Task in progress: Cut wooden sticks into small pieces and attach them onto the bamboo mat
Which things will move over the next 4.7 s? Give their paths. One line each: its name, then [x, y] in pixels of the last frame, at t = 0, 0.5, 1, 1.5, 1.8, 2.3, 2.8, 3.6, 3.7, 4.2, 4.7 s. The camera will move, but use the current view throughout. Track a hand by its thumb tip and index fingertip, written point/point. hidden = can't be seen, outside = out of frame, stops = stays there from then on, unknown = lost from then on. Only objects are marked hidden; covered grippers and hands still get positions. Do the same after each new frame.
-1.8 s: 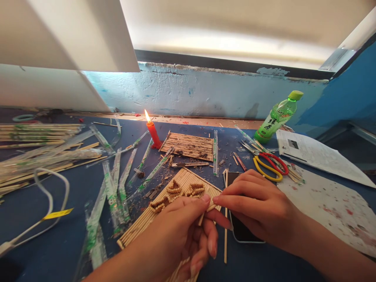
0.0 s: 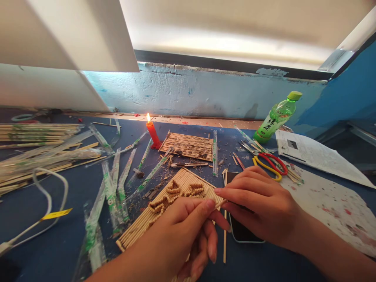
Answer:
long wooden stick: [220, 203] [218, 209] [216, 210] [216, 209] [216, 209] [218, 207] stops
left hand: [214, 197]/[230, 228] [217, 202]/[234, 233] [211, 204]/[235, 228] [210, 204]/[236, 229] [209, 204]/[236, 229] [216, 201]/[236, 229] [221, 206]/[227, 237] [216, 203]/[235, 232] [216, 203]/[236, 231] [218, 205]/[231, 233] [226, 206]/[223, 232]
right hand: [227, 205]/[217, 197] [225, 212]/[216, 207] [227, 211]/[218, 209] [226, 211]/[218, 207] [226, 211]/[218, 206] [228, 210]/[219, 203] [229, 211]/[220, 208] stops

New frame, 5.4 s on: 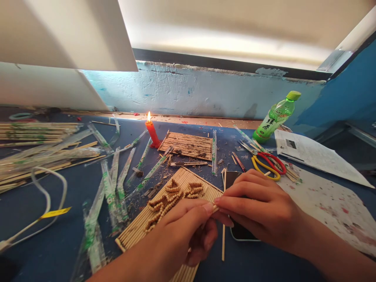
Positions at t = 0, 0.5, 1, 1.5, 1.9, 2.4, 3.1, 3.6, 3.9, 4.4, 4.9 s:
red and yellow scissors: [263, 160] [263, 160] [263, 160] [263, 160] [261, 159] [270, 154] [237, 215] [236, 214] [235, 213] [231, 211] [235, 205]
long wooden stick: [216, 208] [215, 207] [214, 206] [224, 195] [225, 173] [210, 157] [229, 167] [230, 168] [229, 168] [223, 162] [224, 159]
left hand: [215, 204]/[225, 225] [232, 211]/[227, 232] [226, 206]/[220, 234] [219, 202]/[220, 226] [209, 191]/[215, 206] [195, 181]/[201, 193] [201, 195]/[208, 206] [201, 197]/[206, 215] [200, 196]/[204, 215] [201, 190]/[203, 209] [191, 182]/[202, 188]
right hand: [226, 211]/[217, 208] [226, 211]/[218, 207] [227, 210]/[219, 208] [240, 192]/[233, 181] [262, 165]/[262, 158] [259, 167]/[252, 154] [237, 259]/[198, 200] [232, 248]/[200, 202] [239, 246]/[204, 201] [223, 240]/[207, 222] [233, 226]/[217, 211]

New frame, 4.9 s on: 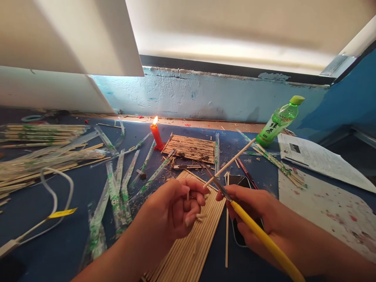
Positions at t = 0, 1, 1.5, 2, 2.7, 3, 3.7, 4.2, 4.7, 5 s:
red and yellow scissors: [240, 210] [237, 218] [234, 216] [232, 221] [234, 217] [233, 218] [232, 219] [255, 180] [266, 162] [272, 165]
long wooden stick: [229, 163] [224, 169] [223, 165] [225, 169] [225, 168] [224, 168] [222, 170] [193, 136] [208, 151] [217, 188]
left hand: [196, 186]/[206, 192] [210, 191]/[214, 205] [206, 186]/[209, 203] [209, 187]/[208, 202] [206, 188]/[208, 202] [208, 190]/[207, 204] [211, 191]/[210, 202] [185, 167]/[188, 176] [196, 177]/[193, 183] [207, 197]/[212, 200]
right hand: [238, 231]/[221, 215] [230, 234]/[213, 209] [223, 233]/[213, 219] [218, 237]/[207, 205] [221, 236]/[206, 208] [222, 233]/[203, 201] [219, 235]/[205, 219] [238, 186]/[234, 169] [265, 157]/[264, 150] [231, 188]/[223, 181]

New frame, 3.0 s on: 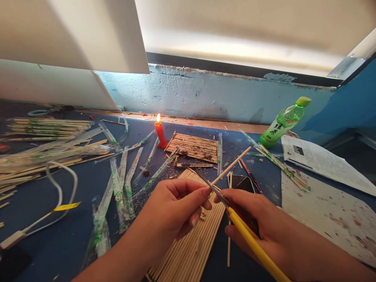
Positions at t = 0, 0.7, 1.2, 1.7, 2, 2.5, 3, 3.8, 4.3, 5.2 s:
red and yellow scissors: [236, 218] [235, 219] [258, 180] [269, 163] [276, 167] stops
long wooden stick: [229, 168] [227, 169] [199, 134] [213, 149] [221, 187] [218, 193] [234, 190] [238, 276] [220, 217] [345, 175]
left hand: [213, 188]/[211, 202] [215, 190]/[214, 201] [190, 165]/[194, 174] [201, 175]/[198, 181] [211, 195]/[216, 199] [207, 196]/[213, 205] [206, 187]/[207, 199] [210, 189]/[207, 211] [208, 186]/[212, 191] [216, 201]/[215, 213]
right hand: [226, 232]/[207, 200] [223, 234]/[210, 218] [242, 186]/[238, 169] [269, 158]/[268, 151] [236, 187]/[228, 180] [231, 195]/[224, 190] [241, 200]/[250, 217] [257, 261]/[256, 272] [213, 226]/[204, 219] [321, 177]/[309, 185]

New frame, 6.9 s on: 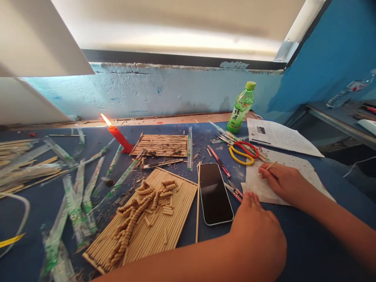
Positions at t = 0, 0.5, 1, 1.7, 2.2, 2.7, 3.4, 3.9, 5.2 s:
red and yellow scissors: [240, 150] [240, 150] [240, 150] [240, 150] [240, 150] [233, 149] [239, 147] [209, 202] [206, 201]
long wooden stick: [270, 166] [276, 156] [190, 164] [183, 176] [184, 173] [186, 168] [165, 150] [176, 154] [171, 160]
left hand: [276, 234]/[267, 210] [275, 229]/[265, 220] [174, 182]/[178, 189] [181, 197]/[182, 211] [182, 200]/[184, 213] [175, 196]/[181, 204] [156, 182]/[165, 182] [158, 188]/[167, 194] [156, 181]/[163, 189]
right hand: [261, 172]/[261, 181] [261, 158]/[256, 168] [183, 159]/[190, 168] [171, 180]/[179, 187] [173, 183]/[179, 188] [222, 152]/[225, 148] [216, 161]/[220, 150] [183, 228]/[183, 194] [187, 214]/[178, 212]

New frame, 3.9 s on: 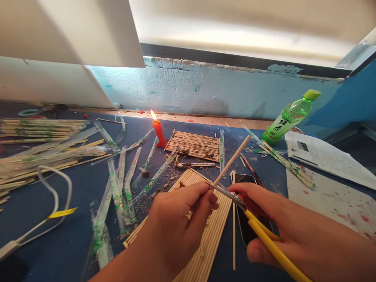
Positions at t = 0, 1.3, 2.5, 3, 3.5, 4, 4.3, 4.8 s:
red and yellow scissors: [253, 221] [248, 218] [245, 226] [245, 221] [244, 223] [244, 225] [244, 226] [244, 223]
long wooden stick: [230, 162] [231, 169] [231, 174] [231, 171] [231, 174] stops
left hand: [212, 196]/[219, 205] [215, 189]/[220, 199] [226, 195]/[220, 208] [213, 186]/[220, 200] [223, 194]/[220, 207] [227, 196]/[217, 209] [227, 198]/[219, 213] [214, 189]/[220, 210]
right hand: [242, 251]/[230, 206] [240, 232]/[231, 228] [234, 236]/[225, 235] [227, 224]/[224, 224] [224, 238]/[213, 221] [225, 235]/[216, 227] [227, 236]/[222, 236] [225, 231]/[215, 222]

